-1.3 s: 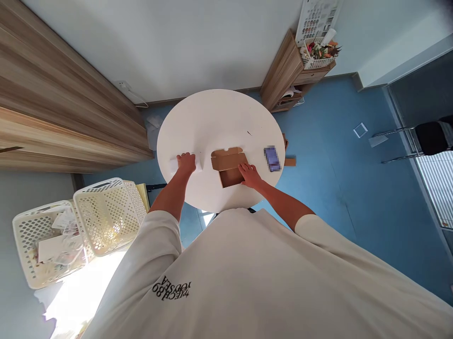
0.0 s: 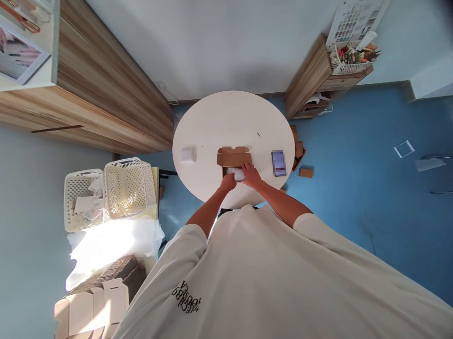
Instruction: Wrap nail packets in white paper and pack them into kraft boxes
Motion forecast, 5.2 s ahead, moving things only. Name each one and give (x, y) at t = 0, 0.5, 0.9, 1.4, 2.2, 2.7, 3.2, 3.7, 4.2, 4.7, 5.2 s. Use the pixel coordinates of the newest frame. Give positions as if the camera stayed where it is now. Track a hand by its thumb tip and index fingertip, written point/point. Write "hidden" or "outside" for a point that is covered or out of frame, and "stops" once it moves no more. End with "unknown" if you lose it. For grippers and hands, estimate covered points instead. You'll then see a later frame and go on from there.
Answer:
white paper-wrapped packet: (188, 154) (188, 154) (187, 155) (191, 156) (235, 174) (234, 174) (234, 177) (234, 177) hidden hidden hidden
left hand: (234, 182)/(236, 181) (197, 164)/(197, 160) (186, 158)/(179, 158) (190, 159)/(185, 155) (228, 176)/(231, 170) (224, 172)/(227, 167) (216, 154)/(218, 156) (212, 157)/(223, 164) (225, 175)/(225, 171) (229, 189)/(230, 173) (224, 188)/(226, 172)

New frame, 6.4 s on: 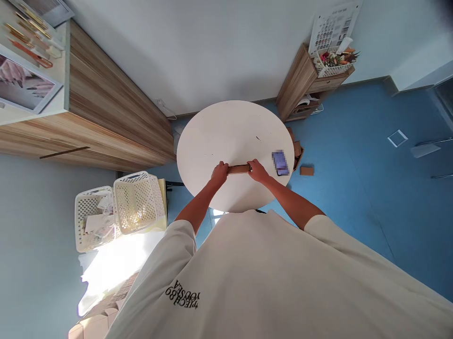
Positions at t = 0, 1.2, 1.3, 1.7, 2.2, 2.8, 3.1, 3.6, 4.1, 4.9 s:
kraft cardboard box: (239, 169) (237, 168) (237, 168) (238, 168) (237, 168) (237, 170) (235, 179) (233, 182) (241, 183) (332, 158)
left hand: (226, 174)/(228, 171) (226, 173)/(228, 171) (226, 173)/(228, 171) (226, 173)/(228, 171) (227, 175)/(229, 167) (225, 181)/(226, 167) (227, 196)/(229, 181) (227, 200)/(229, 183) (237, 199)/(236, 182) (303, 176)/(304, 161)
right hand: (250, 172)/(246, 165) (251, 170)/(248, 167) (251, 169)/(248, 166) (252, 167)/(247, 163) (250, 172)/(247, 163) (248, 176)/(248, 165) (249, 187)/(245, 179) (248, 189)/(245, 181) (252, 190)/(252, 180) (320, 171)/(320, 165)

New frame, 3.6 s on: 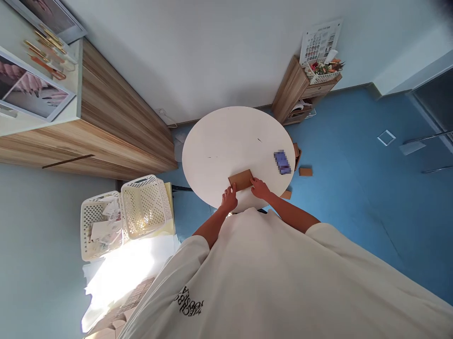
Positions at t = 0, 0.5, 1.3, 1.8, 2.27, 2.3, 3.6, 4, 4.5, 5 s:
kraft cardboard box: (241, 180) (249, 180) (332, 152) (335, 135) (335, 135) (335, 135) hidden hidden hidden hidden
left hand: (234, 200)/(235, 183) (244, 198)/(242, 181) (305, 172)/(306, 159) (311, 159)/(311, 147) (304, 162)/(305, 152) (303, 162)/(304, 152) (241, 193)/(239, 179) (226, 192)/(220, 180) (196, 202)/(189, 191) (134, 207)/(132, 199)
right hand: (253, 188)/(250, 181) (258, 188)/(257, 179) (321, 167)/(320, 162) (327, 157)/(326, 153) (317, 159)/(313, 155) (316, 159)/(312, 155) (254, 184)/(250, 179) (236, 181)/(231, 178) (207, 189)/(201, 188) (163, 199)/(157, 199)

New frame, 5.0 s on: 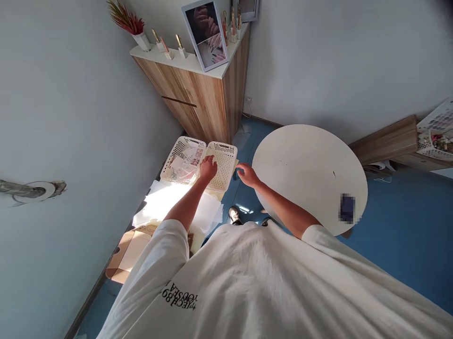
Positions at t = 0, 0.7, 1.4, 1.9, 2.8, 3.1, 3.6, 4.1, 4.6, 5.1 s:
clear press-on nail packet: hidden hidden (220, 144) (291, 181) (302, 196) (302, 198) (293, 185) stops
left hand: (215, 163)/(215, 156) (196, 162)/(194, 157) (217, 146)/(218, 139) (286, 180)/(286, 179) (297, 200)/(298, 196) (298, 202)/(299, 195) (292, 196)/(292, 187) (287, 193)/(288, 186) (273, 197)/(275, 192) (238, 214)/(242, 207)
right hand: (239, 171)/(234, 168) (225, 168)/(223, 166) (240, 169)/(236, 164) (296, 184)/(296, 182) (309, 201)/(307, 195) (308, 203)/(304, 197) (297, 196)/(294, 186) (298, 193)/(295, 186) (288, 199)/(283, 193) (252, 219)/(247, 213)

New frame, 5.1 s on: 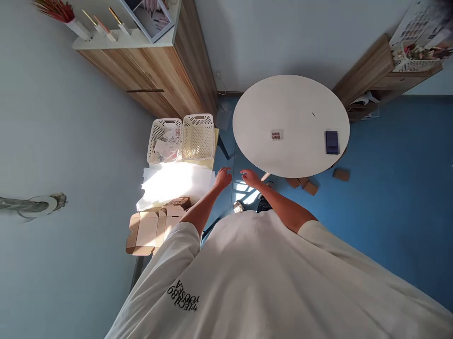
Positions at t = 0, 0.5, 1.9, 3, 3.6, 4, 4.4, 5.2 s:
clear press-on nail packet: (277, 135) (277, 135) (277, 135) (277, 135) (277, 134) (285, 139) (287, 147) (285, 148)
white wrapping paper sheet: hidden (197, 184) (284, 153) (299, 139) (303, 139) (290, 139) (288, 140) (285, 139)
left hand: (229, 175)/(232, 168) (215, 177)/(218, 171) (279, 156)/(281, 149) (274, 147)/(276, 140) (276, 141)/(278, 131) (283, 144)/(285, 133) (283, 149)/(288, 143) (283, 155)/(285, 143)
right hand: (243, 175)/(239, 173) (238, 179)/(233, 176) (301, 147)/(296, 149) (303, 161)/(301, 153) (302, 161)/(300, 153) (292, 165)/(289, 156) (296, 165)/(290, 160) (297, 164)/(292, 165)

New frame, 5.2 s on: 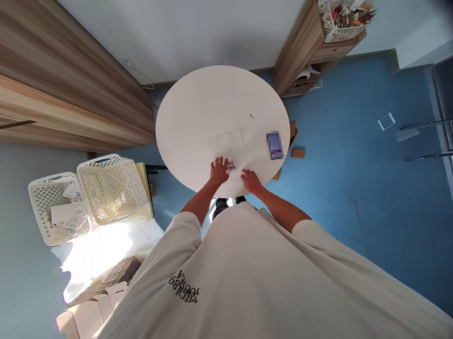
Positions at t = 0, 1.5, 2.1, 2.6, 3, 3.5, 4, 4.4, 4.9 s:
white wrapping paper sheet: (228, 153) (228, 152) (225, 151) (229, 151) (228, 156) (224, 158) (222, 158) (225, 158) (229, 163)
left hand: (229, 174)/(229, 159) (221, 165)/(221, 167) (222, 171)/(227, 165) (228, 172)/(230, 164) (228, 175)/(229, 170) (226, 167)/(224, 162) (223, 173)/(228, 162) (228, 172)/(231, 158) (230, 173)/(232, 161)
right hand: (246, 180)/(242, 180) (239, 162)/(238, 159) (239, 171)/(231, 168) (239, 171)/(231, 168) (236, 171)/(231, 171) (232, 166)/(229, 165) (232, 162)/(228, 157) (245, 165)/(248, 162) (241, 167)/(245, 164)

